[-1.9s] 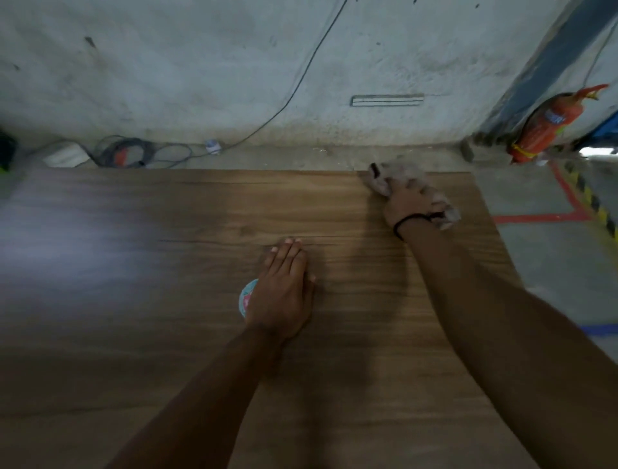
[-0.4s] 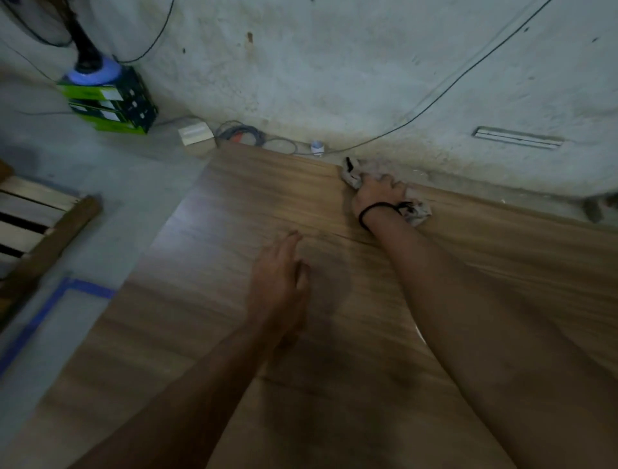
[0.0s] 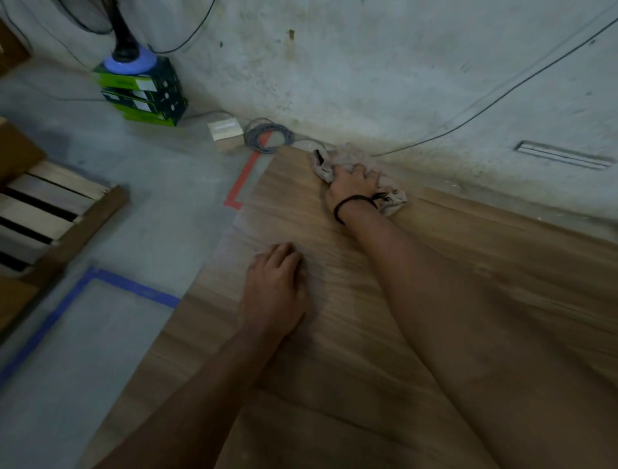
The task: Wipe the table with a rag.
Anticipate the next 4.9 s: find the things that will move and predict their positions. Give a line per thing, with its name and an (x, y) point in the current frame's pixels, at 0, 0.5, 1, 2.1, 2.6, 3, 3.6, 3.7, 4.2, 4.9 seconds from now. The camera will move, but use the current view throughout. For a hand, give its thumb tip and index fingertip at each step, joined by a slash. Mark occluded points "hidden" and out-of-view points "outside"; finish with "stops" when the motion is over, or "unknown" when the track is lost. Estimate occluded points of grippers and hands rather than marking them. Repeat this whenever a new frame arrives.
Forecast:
grey-brown cloth rag: (357, 176) (277, 172) (308, 208) (230, 257) (152, 379) outside outside outside outside outside
left hand: (299, 272)/(298, 262) (303, 273)/(303, 262) (298, 274)/(294, 252) (195, 373)/(177, 340) outside outside outside/(215, 453) outside/(216, 457) outside outside
right hand: (332, 184)/(337, 170) (272, 187)/(254, 174) (329, 215)/(293, 214) (216, 282)/(195, 261) (129, 425)/(104, 388) outside outside outside outside outside

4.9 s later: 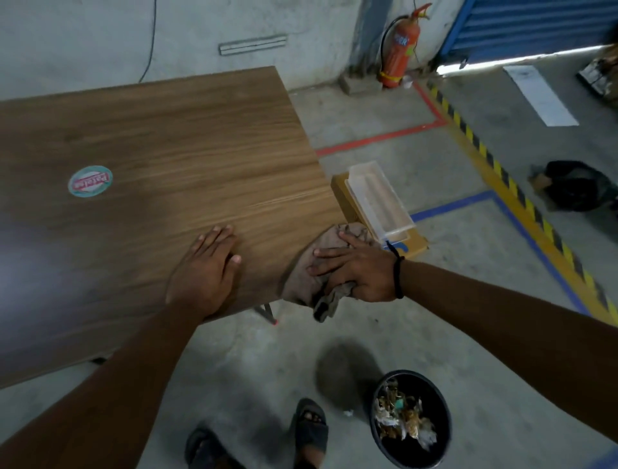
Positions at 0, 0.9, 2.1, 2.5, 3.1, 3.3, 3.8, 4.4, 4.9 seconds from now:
grey-brown cloth rag: (328, 268) (341, 211) (277, 114) (256, 101) (240, 102) (146, 109) outside outside (263, 111)
left hand: (237, 254)/(233, 235) (232, 253)/(231, 232) (145, 188)/(149, 182) (144, 189)/(149, 182) outside outside outside outside outside
right hand: (344, 290)/(321, 290) (327, 235)/(326, 206) (243, 107)/(273, 105) (225, 100)/(248, 98) (213, 100)/(242, 95) (110, 108)/(136, 95) outside outside (258, 125)/(260, 107)

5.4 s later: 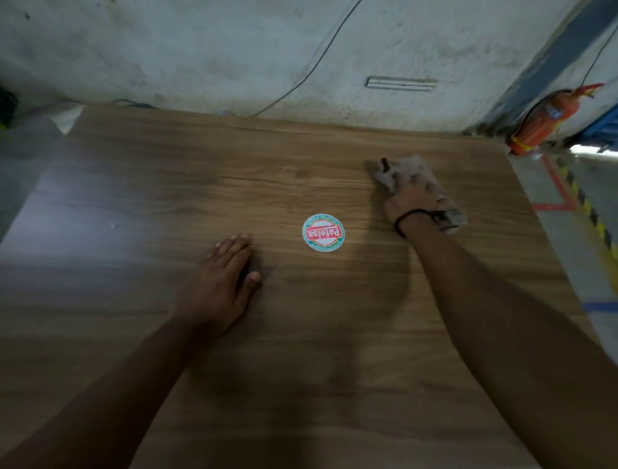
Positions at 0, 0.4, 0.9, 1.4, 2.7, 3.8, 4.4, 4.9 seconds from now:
grey-brown cloth rag: (419, 191) (271, 187) (109, 251) (466, 218) (246, 202) (194, 206) (181, 252) (228, 293)
left hand: (259, 270)/(252, 245) (201, 252)/(207, 239) (78, 268)/(87, 247) (421, 285)/(405, 254) (268, 292)/(260, 270) outside (22, 369)/(8, 340) (129, 347)/(118, 307)
right hand: (393, 198)/(403, 174) (245, 202)/(246, 182) (83, 270)/(87, 242) (461, 229)/(449, 205) (229, 224)/(216, 199) (172, 233)/(170, 213) (175, 275)/(161, 252) (214, 323)/(197, 298)

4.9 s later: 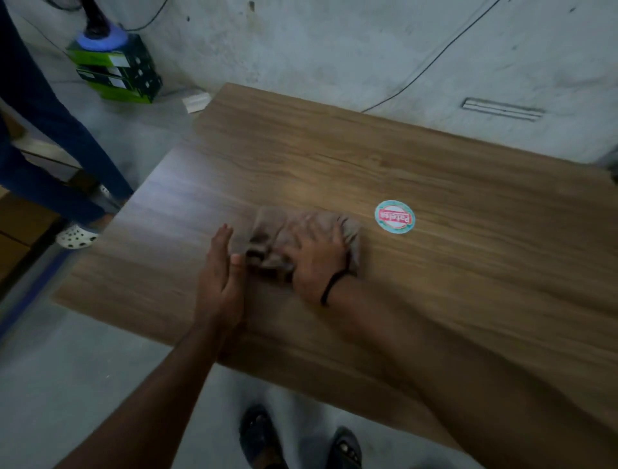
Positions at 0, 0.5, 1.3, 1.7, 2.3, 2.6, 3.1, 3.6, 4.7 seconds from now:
grey-brown cloth rag: (301, 244) (430, 182) (461, 200) (422, 296) (497, 222) (488, 226) (476, 366) (565, 238) (594, 287)
left hand: (234, 248)/(227, 224) (275, 266)/(263, 247) (367, 301)/(352, 268) (375, 300)/(366, 275) (390, 317)/(372, 282) (389, 315)/(376, 281) (388, 315)/(373, 281) (463, 343)/(443, 318) (492, 393)/(468, 353)
right hand: (287, 262)/(276, 242) (419, 199)/(409, 176) (458, 220)/(448, 190) (408, 326)/(389, 291) (503, 237)/(483, 208) (468, 243)/(457, 219) (475, 401)/(429, 360) (547, 254)/(530, 225) (574, 307)/(553, 278)

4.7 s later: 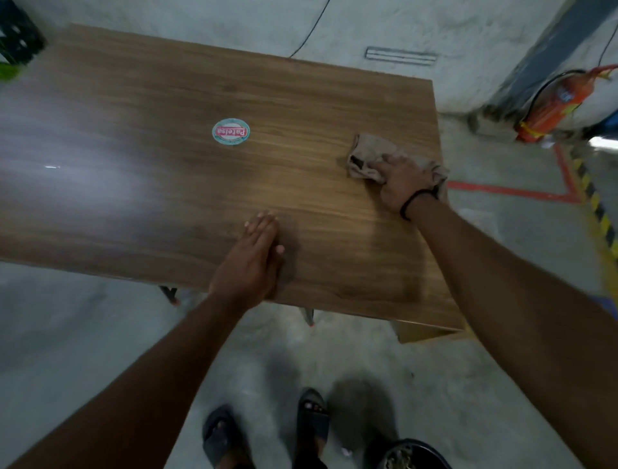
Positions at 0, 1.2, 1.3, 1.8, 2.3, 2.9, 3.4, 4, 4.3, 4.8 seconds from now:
grey-brown cloth rag: (394, 167) (129, 200) (91, 199) (35, 292) (180, 255) (323, 283) (449, 260) (517, 275) (511, 228) (490, 228)
left hand: (281, 247)/(277, 227) (7, 247)/(4, 221) outside outside (102, 201)/(123, 193) (292, 207)/(297, 207) (416, 208)/(416, 204) (471, 189)/(465, 181) (479, 184)/(469, 178) (479, 186)/(466, 183)
right hand: (381, 187)/(369, 168) (93, 219)/(114, 187) (53, 215)/(71, 186) (32, 317)/(46, 321) (164, 287)/(170, 283) (318, 315)/(304, 306) (427, 279)/(416, 264) (539, 293)/(519, 274) (522, 251)/(516, 230) (496, 240)/(494, 230)

